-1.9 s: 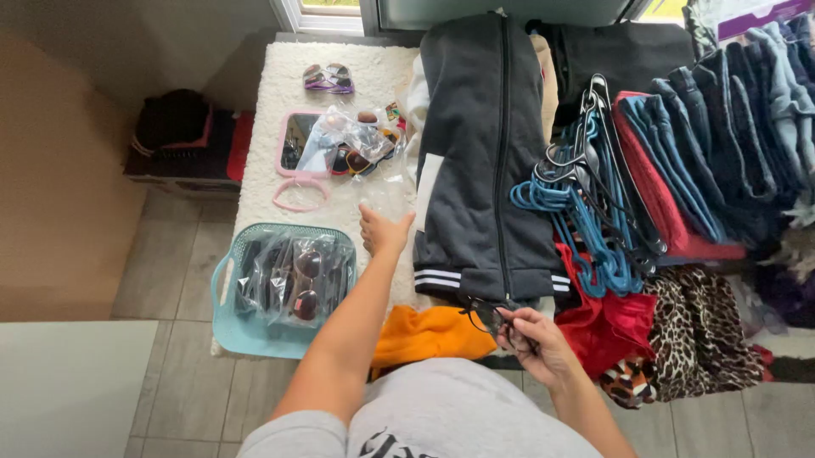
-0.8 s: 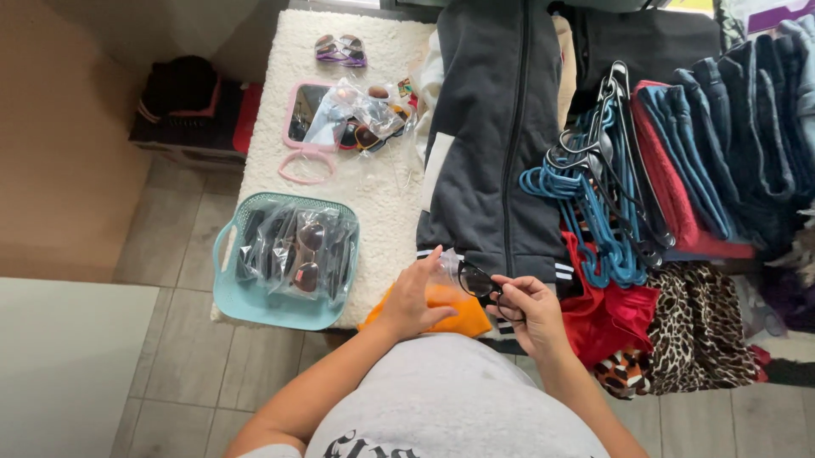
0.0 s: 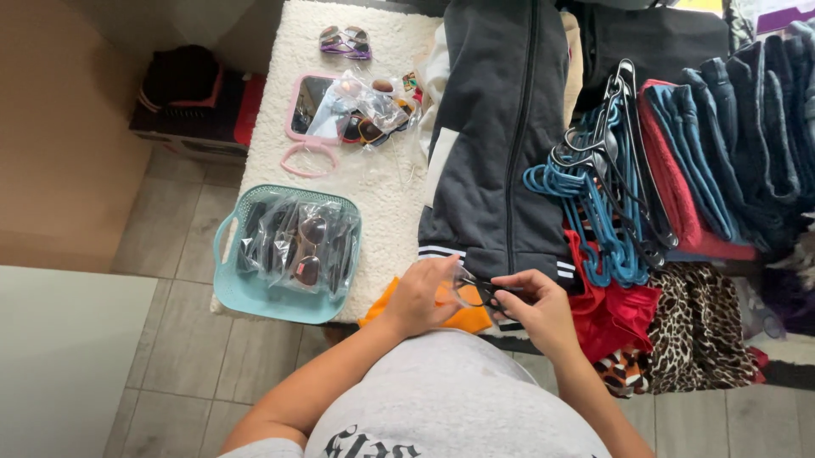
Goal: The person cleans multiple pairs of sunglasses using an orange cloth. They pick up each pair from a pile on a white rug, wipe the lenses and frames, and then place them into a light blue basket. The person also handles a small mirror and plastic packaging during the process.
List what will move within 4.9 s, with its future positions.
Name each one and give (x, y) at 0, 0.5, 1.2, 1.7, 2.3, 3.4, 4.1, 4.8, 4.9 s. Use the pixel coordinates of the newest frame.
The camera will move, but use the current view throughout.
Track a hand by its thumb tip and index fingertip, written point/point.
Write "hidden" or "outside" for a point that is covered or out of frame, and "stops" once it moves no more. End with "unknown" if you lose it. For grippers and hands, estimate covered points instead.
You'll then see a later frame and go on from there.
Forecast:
black-framed eyeglasses: (481, 294) (474, 291) (452, 283) stops
clear plastic sleeve: (456, 288) (475, 294) (460, 284) stops
crumpled clear plastic bags: (355, 104) (355, 104) (355, 104) (355, 104) (379, 180) (401, 197) (402, 198) (399, 186) (399, 186)
left hand: (464, 302)/(459, 255) (474, 298)/(475, 271) (401, 206)/(398, 188) (345, 162)/(340, 138) (373, 234)/(368, 235) (323, 239)/(337, 229) (303, 229)/(318, 221) (294, 236)/(307, 226) (291, 238)/(304, 227)
right hand: (494, 296)/(501, 284) (470, 255)/(472, 247) (531, 235)/(520, 233) (391, 190)/(402, 157) (400, 183)/(401, 161) (414, 146)/(418, 147) (405, 143)/(404, 149) (399, 118)/(418, 120) (391, 83)/(408, 92)

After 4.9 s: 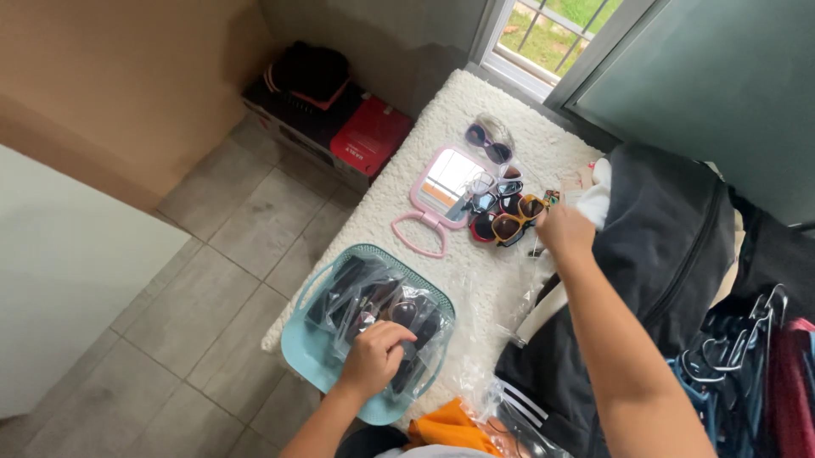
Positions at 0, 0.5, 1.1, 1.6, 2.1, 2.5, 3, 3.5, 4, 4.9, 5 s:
stack of clothes with dark zip jacket: (649, 265) (646, 251) (653, 250) (652, 248) (660, 254) (652, 248) (658, 252) (665, 258) (662, 256) (657, 249) (661, 245)
left hand: (393, 345)/(413, 340) (401, 340)/(419, 337) (398, 339)/(416, 335) (402, 333)/(419, 329) (409, 339)/(427, 335) (409, 345)/(426, 342) (413, 337)/(430, 334) (410, 335)/(429, 332) (422, 331)/(438, 330) (579, 205)/(585, 196) (580, 202)/(582, 199)
right hand: (543, 211)/(553, 224) (570, 217)/(584, 209) (580, 211)/(580, 210) (580, 210)/(595, 204) (600, 217)/(604, 221) (588, 214)/(588, 204) (597, 214)/(601, 212) (613, 215)/(605, 204) (595, 213)/(590, 212) (597, 207)/(593, 202) (592, 207)/(591, 201)

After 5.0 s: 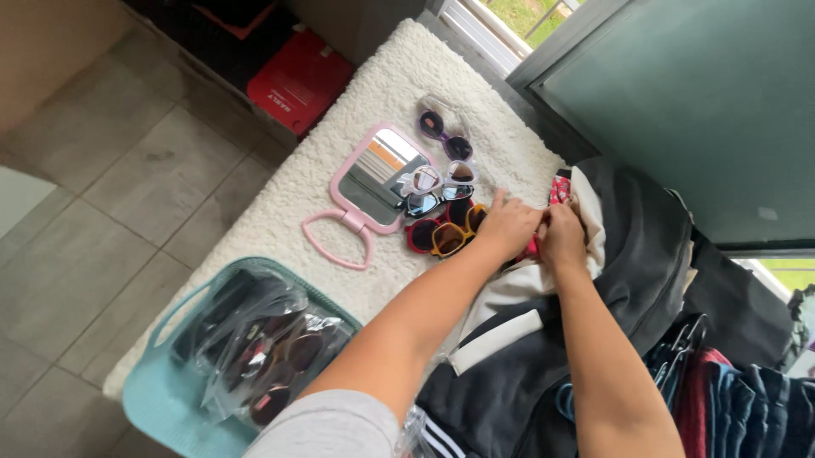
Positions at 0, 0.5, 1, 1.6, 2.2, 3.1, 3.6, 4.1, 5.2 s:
wire hanger with colorful sunglasses: (441, 188) (441, 188) (429, 186) (440, 190) (443, 189) (457, 259) (481, 317) (478, 340) (428, 334)
stack of clothes with dark zip jacket: (609, 280) (608, 277) (614, 273) (612, 272) (619, 287) (648, 353) (670, 396) (676, 411) (656, 364)
left hand: (533, 221)/(535, 217) (521, 209)/(527, 209) (519, 217)/(526, 220) (525, 212)/(532, 213) (503, 187)/(520, 190) (501, 197)/(505, 196) (557, 261)/(559, 256) (539, 310)/(535, 311) (469, 337)/(475, 340)
right hand: (543, 221)/(544, 216) (546, 217)/(558, 193) (538, 215)/(545, 204) (538, 203)/(542, 205) (543, 260)/(553, 208) (598, 365)/(616, 354) (638, 436)/(670, 422) (635, 368)/(645, 409) (547, 301)/(583, 280)

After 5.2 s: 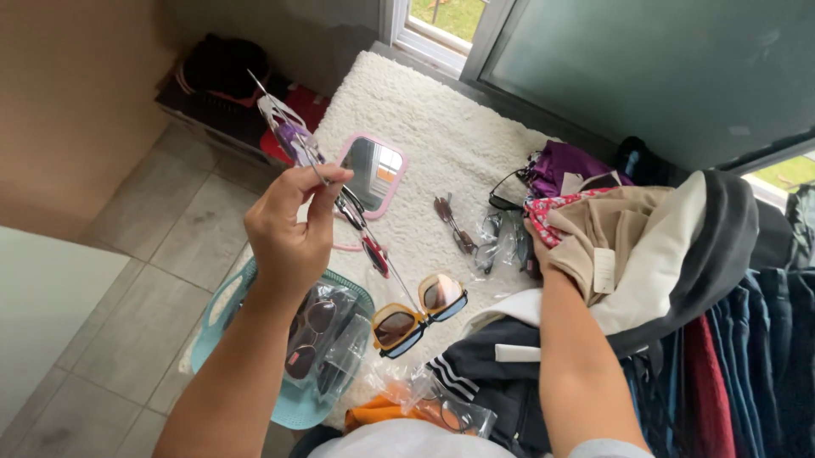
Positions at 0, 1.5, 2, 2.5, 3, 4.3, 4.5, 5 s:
wire hanger with colorful sunglasses: (350, 214) (337, 230) (317, 302) (317, 360) (385, 402) (436, 362) outside (518, 449)
stack of clothes with dark zip jacket: (637, 274) (616, 275) stops
black sunglasses with dark lenses: (509, 193) (404, 195) (414, 204) stops
bunch of plastic-wrapped sunglasses: (497, 242) (404, 251) (403, 266) stops
left hand: (342, 177)/(344, 176) (323, 203)/(327, 203) (298, 241)/(291, 239) (291, 283)/(283, 280) (406, 335)/(410, 326) (517, 447)/(515, 448) outside outside
right hand: (526, 242)/(555, 217) (422, 199)/(419, 186) (491, 325)/(526, 322) (441, 352)/(438, 354) (482, 356)/(496, 314) (527, 386)/(574, 347) (565, 418)/(635, 372) (676, 451)/(652, 437)

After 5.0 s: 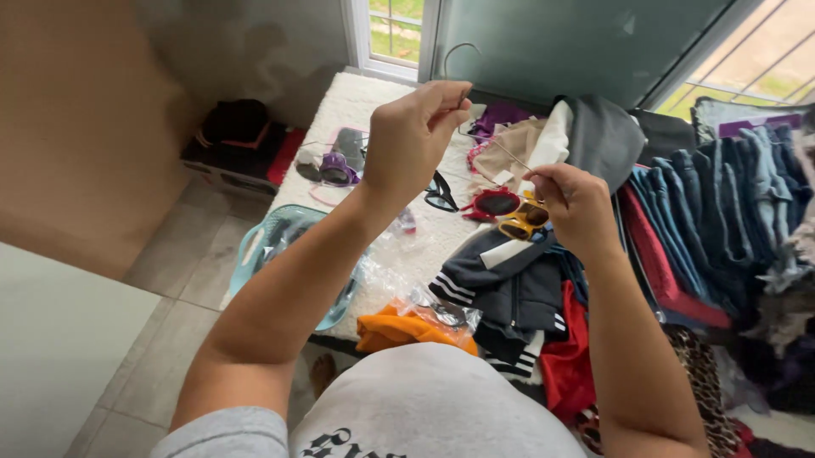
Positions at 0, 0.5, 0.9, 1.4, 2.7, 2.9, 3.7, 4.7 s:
crumpled clear plastic bags: (388, 277) (388, 277) (388, 277) (388, 277) (388, 277) (388, 277) (357, 282) (299, 269)
wire hanger with colorful sunglasses: (436, 186) (509, 214) (530, 270) (514, 275) (520, 255) stops
left hand: (469, 116)/(467, 86) (499, 191)/(507, 162) (430, 211)/(440, 218) (446, 220)/(446, 220) (295, 276)/(297, 272) (290, 286)/(291, 284) (269, 279)/(266, 246) (218, 276)/(213, 253)
right hand: (539, 181)/(527, 182) (618, 227)/(605, 227) (652, 316)/(641, 312) (604, 291)/(595, 290) (552, 241)/(563, 235) (451, 266)/(451, 263) (380, 303)/(371, 282) (416, 175)/(412, 160)

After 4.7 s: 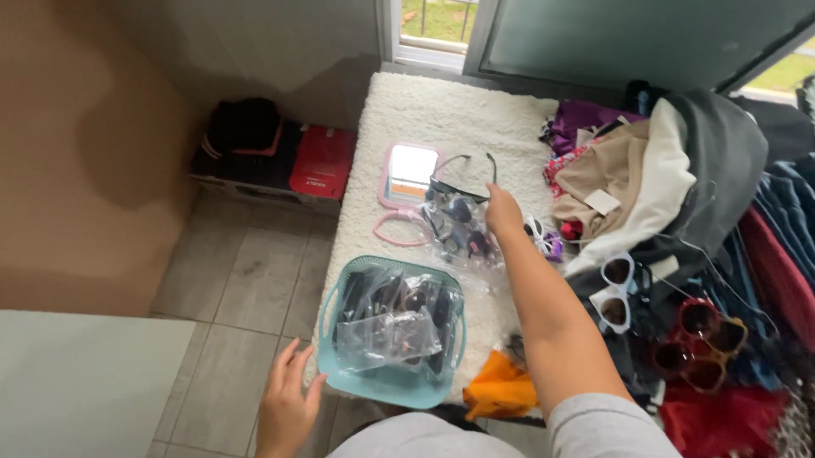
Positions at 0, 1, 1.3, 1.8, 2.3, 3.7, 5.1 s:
black sunglasses with dark lenses: (461, 190) (663, 298) (745, 371) (683, 356) (595, 351) (600, 380) (606, 391)
orange cloth: (502, 388) (502, 388) (502, 388) (522, 396) (570, 399) (529, 381) (533, 374)
left hand: (321, 376)/(310, 350) (465, 370)/(468, 364) (504, 397)/(508, 378) (508, 375)/(519, 370) (557, 378)/(585, 370) (577, 405)/(574, 388) (553, 386)/(562, 388)
right hand: (496, 203)/(487, 183) (656, 359)/(662, 349) (717, 433)/(726, 430) (687, 413)/(687, 402) (611, 407)/(614, 394) (549, 422)/(582, 365) (559, 437)/(595, 384)

